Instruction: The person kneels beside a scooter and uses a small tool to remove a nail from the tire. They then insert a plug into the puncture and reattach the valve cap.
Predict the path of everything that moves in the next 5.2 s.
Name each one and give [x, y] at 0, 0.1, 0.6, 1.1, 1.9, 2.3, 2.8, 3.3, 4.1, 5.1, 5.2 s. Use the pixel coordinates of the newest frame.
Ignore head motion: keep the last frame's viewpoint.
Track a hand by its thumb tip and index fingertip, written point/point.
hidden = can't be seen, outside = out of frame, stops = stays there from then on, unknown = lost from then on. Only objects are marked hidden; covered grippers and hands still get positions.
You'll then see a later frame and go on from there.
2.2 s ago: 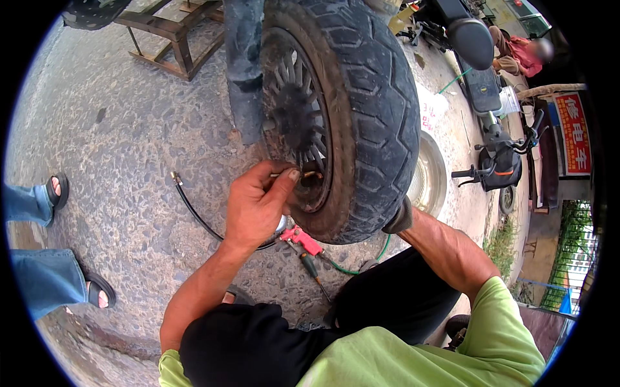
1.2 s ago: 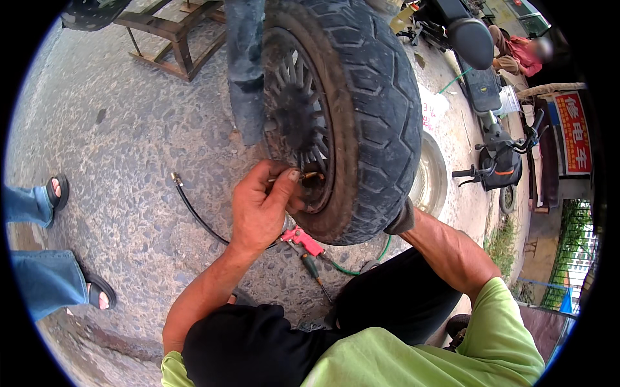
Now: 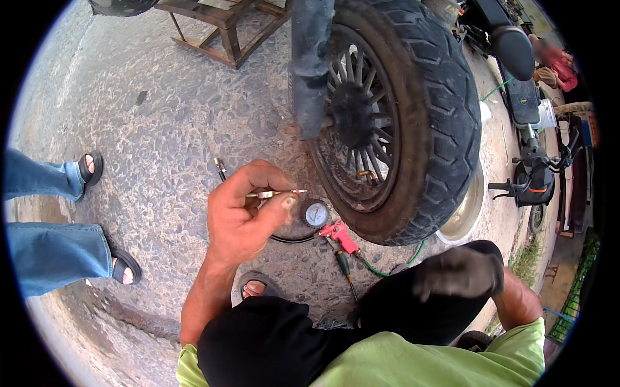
small metal valve core tool: [265, 194] [276, 204] [282, 237] [278, 238] [204, 203] [266, 231] [266, 237] [272, 239] [261, 234] [266, 235] [266, 236]
tiny valve core with red band: [299, 192] [311, 203] [318, 237] [315, 240] [306, 234] [301, 237] [301, 245] [302, 246] [302, 237] stops
left hand: [292, 197]/[290, 183] [297, 209]/[296, 195] [309, 237]/[312, 228] [305, 245]/[305, 228] [239, 209]/[246, 201] [291, 243]/[296, 225] [290, 249]/[289, 231] [300, 252]/[295, 232] [291, 241]/[285, 222] [291, 233]/[290, 222] [291, 234]/[291, 223]
right hand: [433, 283]/[416, 281] [404, 313]/[391, 310] [333, 238]/[322, 255] [326, 237]/[318, 252] [315, 242]/[314, 242] [314, 237]/[310, 247] [317, 241]/[311, 253] [316, 240]/[309, 252] [312, 236]/[301, 244] stops

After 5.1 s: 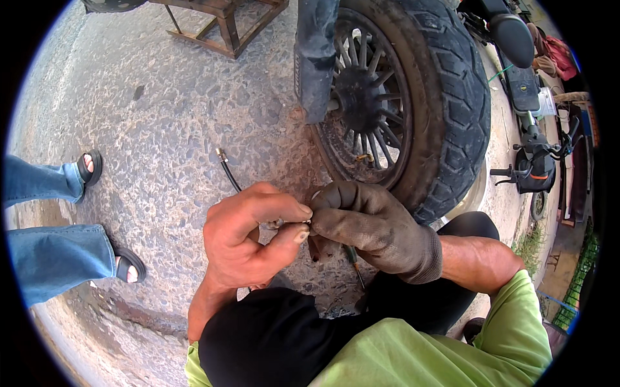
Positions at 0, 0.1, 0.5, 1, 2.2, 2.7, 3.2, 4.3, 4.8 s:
small metal valve core tool: [274, 224] [274, 226] [268, 223] [277, 229] [270, 231] [275, 246] hidden [277, 243] [279, 243]
tiny valve core with red band: [309, 222] [309, 223] [306, 227] [310, 231] [310, 229] hidden hidden hidden [310, 243]
left hand: [300, 221]/[300, 209] [300, 223]/[301, 211] [297, 228]/[294, 211] [304, 233]/[305, 216] [303, 230]/[300, 217] [320, 258]/[306, 242] [317, 244]/[307, 242] [300, 245]/[304, 233] [299, 241]/[299, 232]
right hand: [319, 220]/[308, 230] [320, 220]/[309, 231] [325, 220]/[309, 232] [321, 224]/[311, 235] [323, 223]/[315, 229] [327, 254]/[326, 250] [327, 255]/[323, 248] [322, 262]/[327, 246] [320, 262]/[328, 244]

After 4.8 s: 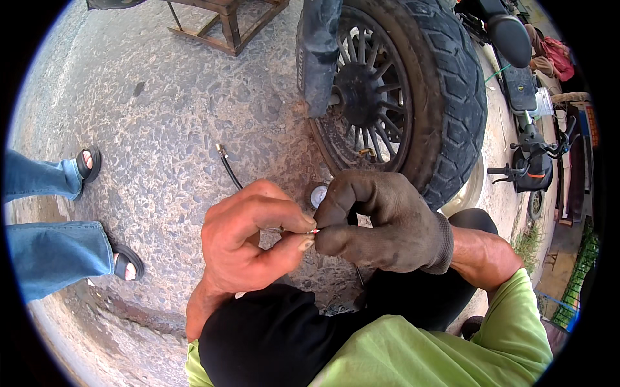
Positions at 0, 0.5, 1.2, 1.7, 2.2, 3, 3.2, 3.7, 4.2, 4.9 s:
small metal valve core tool: [283, 231] [282, 234] [281, 239] [255, 228] [278, 230] [272, 230] [275, 227] stops
tiny valve core with red band: [314, 231] [315, 235] [322, 243] [297, 230] [315, 235] [312, 233] [312, 232] [313, 231] [313, 230] hidden
left hand: [302, 230]/[303, 220] [302, 232]/[303, 225] [309, 240]/[312, 232] [296, 233]/[285, 220] [308, 231]/[308, 219] [303, 234]/[302, 220] [306, 230]/[306, 218] [307, 229]/[307, 217] [302, 232]/[305, 220] [308, 231]/[308, 222]
right hand: [324, 250]/[331, 233] [326, 251]/[335, 236] [335, 257]/[335, 246] [331, 247]/[329, 233] [325, 233]/[329, 227] [323, 238]/[330, 230] stops

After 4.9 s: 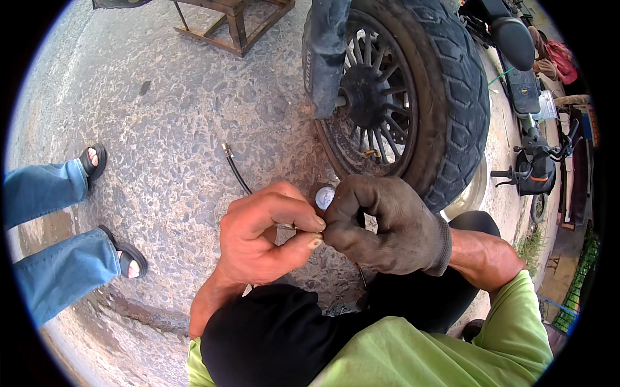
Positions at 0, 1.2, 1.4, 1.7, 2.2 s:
small metal valve core tool: [285, 226] [279, 220] [230, 191] [297, 168] [334, 157]
tiny valve core with red band: hidden hidden [260, 191] [324, 168] [359, 153]
left hand: [313, 230]/[314, 220] [307, 227]/[305, 213] [269, 198]/[267, 190] [315, 169]/[316, 162] [349, 159]/[347, 152]
right hand: [333, 237]/[339, 230] [328, 231]/[328, 230] [344, 284]/[343, 278] [396, 248]/[391, 240] [397, 185]/[383, 167]

